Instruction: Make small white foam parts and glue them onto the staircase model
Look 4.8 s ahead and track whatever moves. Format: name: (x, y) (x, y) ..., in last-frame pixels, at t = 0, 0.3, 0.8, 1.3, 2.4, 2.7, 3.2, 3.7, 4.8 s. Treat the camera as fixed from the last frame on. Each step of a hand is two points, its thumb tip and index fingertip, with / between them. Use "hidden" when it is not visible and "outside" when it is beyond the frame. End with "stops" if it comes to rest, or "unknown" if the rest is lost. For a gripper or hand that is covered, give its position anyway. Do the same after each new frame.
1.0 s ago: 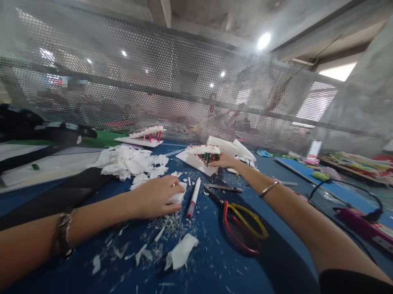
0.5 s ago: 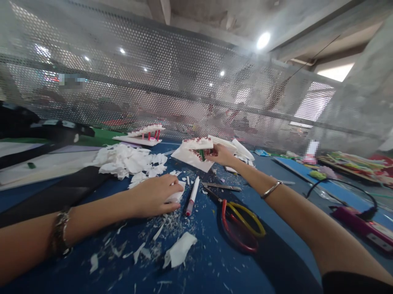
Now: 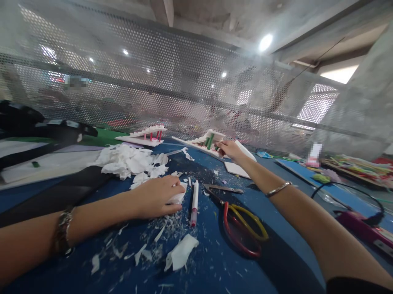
white foam staircase model with green pillars: (204, 144) (206, 154) hidden hidden (202, 147) stops
white tissue sheet: (177, 194) (178, 194) (179, 192) (179, 191) (178, 178) (181, 181) (194, 190) (201, 184) (189, 188)
left hand: (179, 205)/(183, 196) (179, 205)/(182, 196) (176, 207)/(182, 201) (175, 201)/(181, 200) (178, 169)/(167, 179) (183, 163)/(174, 178) (198, 176)/(194, 177) (188, 180)/(189, 181) (194, 176)/(186, 185)

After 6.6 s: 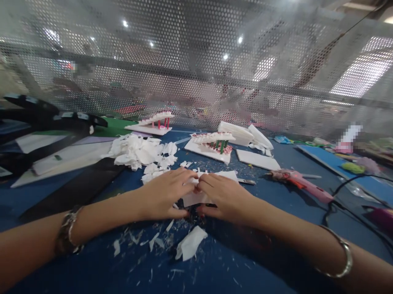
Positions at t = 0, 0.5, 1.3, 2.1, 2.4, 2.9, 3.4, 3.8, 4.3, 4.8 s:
white tissue sheet: (200, 188) (199, 184) (196, 173) (199, 152) (194, 155) (193, 170) (195, 150) (192, 171) (187, 172) (180, 164)
left hand: (188, 212)/(197, 193) (187, 194)/(191, 192) (195, 179)/(201, 183) (192, 166)/(187, 152) (196, 169)/(202, 173) (199, 178)/(199, 185) (199, 183)/(194, 187) (199, 181)/(201, 179) (196, 177)/(201, 180) (202, 189)/(199, 187)
right hand: (198, 210)/(196, 193) (198, 202)/(198, 194) (206, 182)/(196, 177) (209, 179)/(210, 184) (204, 188)/(204, 191) (202, 189)/(208, 193) (206, 187)/(204, 180) (210, 193)/(199, 193) (202, 188)/(202, 192) (202, 187)/(207, 190)

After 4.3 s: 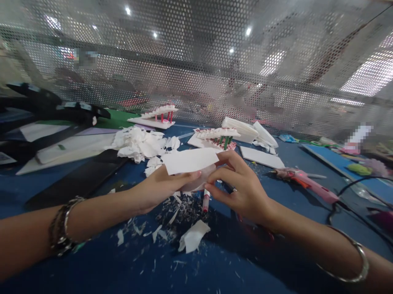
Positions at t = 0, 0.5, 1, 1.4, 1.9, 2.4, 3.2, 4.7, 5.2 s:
white tissue sheet: (192, 166) (185, 158) (184, 153) (186, 155) (196, 155) (196, 154) (186, 179) (186, 182) (185, 183)
left hand: (202, 172)/(206, 175) (207, 184)/(203, 182) (203, 175)/(206, 170) (203, 184)/(208, 174) (202, 187)/(205, 189) (206, 184)/(203, 195) (183, 194)/(164, 190) (189, 216)/(182, 218) (183, 212)/(177, 216)
right hand: (207, 183)/(208, 187) (207, 182)/(212, 185) (206, 180)/(208, 179) (211, 175)/(213, 176) (213, 190)/(209, 192) (213, 184)/(214, 187) (196, 200)/(193, 202) (192, 206)/(192, 209) (193, 207)/(195, 207)

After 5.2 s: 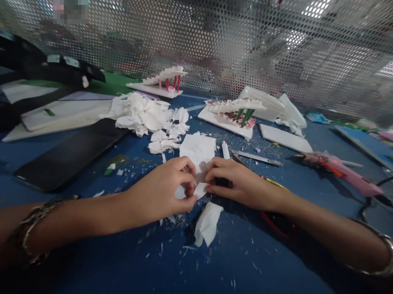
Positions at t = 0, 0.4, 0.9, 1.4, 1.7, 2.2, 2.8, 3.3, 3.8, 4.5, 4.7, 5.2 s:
white tissue sheet: (196, 163) (195, 164) (197, 161) (190, 161) (189, 162) (189, 164) (189, 163) (189, 161) (188, 164) (190, 160) (190, 159) (197, 172)
left hand: (193, 195)/(187, 200) (190, 202)/(192, 189) (189, 193)/(189, 197) (191, 201)/(185, 211) (188, 194)/(175, 203) (182, 193)/(185, 192) (187, 197)/(184, 196) (185, 197)/(175, 201) (183, 197)/(175, 198) (189, 187)/(194, 188) (197, 195)/(192, 193) (206, 183)/(199, 190)
right hand: (206, 191)/(207, 190) (202, 185)/(208, 186) (199, 206)/(198, 199) (200, 202)/(201, 203) (197, 196)/(200, 197) (200, 201)/(197, 204) (202, 199)/(199, 202) (198, 197)/(196, 197) (199, 191)/(199, 191) (203, 195)/(198, 198) (201, 188)/(196, 190) (206, 189)/(199, 181)

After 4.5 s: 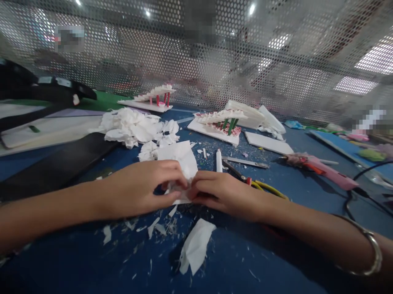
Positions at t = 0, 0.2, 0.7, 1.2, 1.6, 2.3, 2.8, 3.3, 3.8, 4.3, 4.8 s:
white tissue sheet: (179, 167) (180, 165) (186, 175) (186, 181) (185, 179) (189, 186) (187, 195) (189, 189) (190, 190) (190, 185) (189, 184)
left hand: (179, 193)/(185, 194) (189, 201)/(183, 200) (195, 186)/(190, 195) (191, 180)/(188, 193) (193, 182)/(192, 192) (191, 181)/(191, 189) (192, 185)/(193, 194) (193, 187)/(190, 196) (195, 188)/(194, 199) (195, 191)/(192, 197) (193, 185)/(197, 191)
right hand: (195, 200)/(190, 205) (191, 194)/(187, 196) (195, 192)/(188, 185) (201, 195)/(191, 190) (200, 193)/(194, 195) (199, 198)/(188, 187) (198, 195)/(192, 192) (201, 196)/(193, 196) (199, 189)/(198, 193) (199, 191)/(201, 192) (200, 185)/(201, 188)

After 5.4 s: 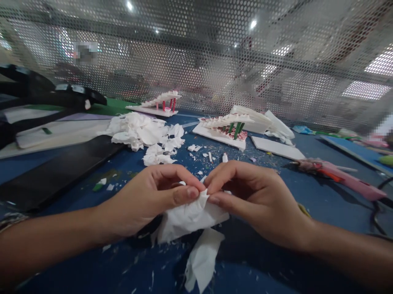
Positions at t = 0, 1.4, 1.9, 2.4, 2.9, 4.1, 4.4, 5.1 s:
white tissue sheet: (192, 214) (194, 212) (195, 213) (201, 220) (199, 217) (196, 212) stops
left hand: (202, 196)/(200, 197) (201, 190)/(193, 195) (201, 189)/(203, 194) (203, 195)/(206, 205) (205, 194)/(207, 190) (202, 193)/(206, 193) (202, 188)/(212, 182) (200, 196)/(206, 192)
right hand: (208, 198)/(210, 200) (209, 200)/(203, 205) (222, 200)/(204, 198) (210, 196)/(208, 198) (212, 194)/(209, 196) (214, 188)/(212, 191) (210, 188)/(210, 191) (212, 192)/(217, 196)

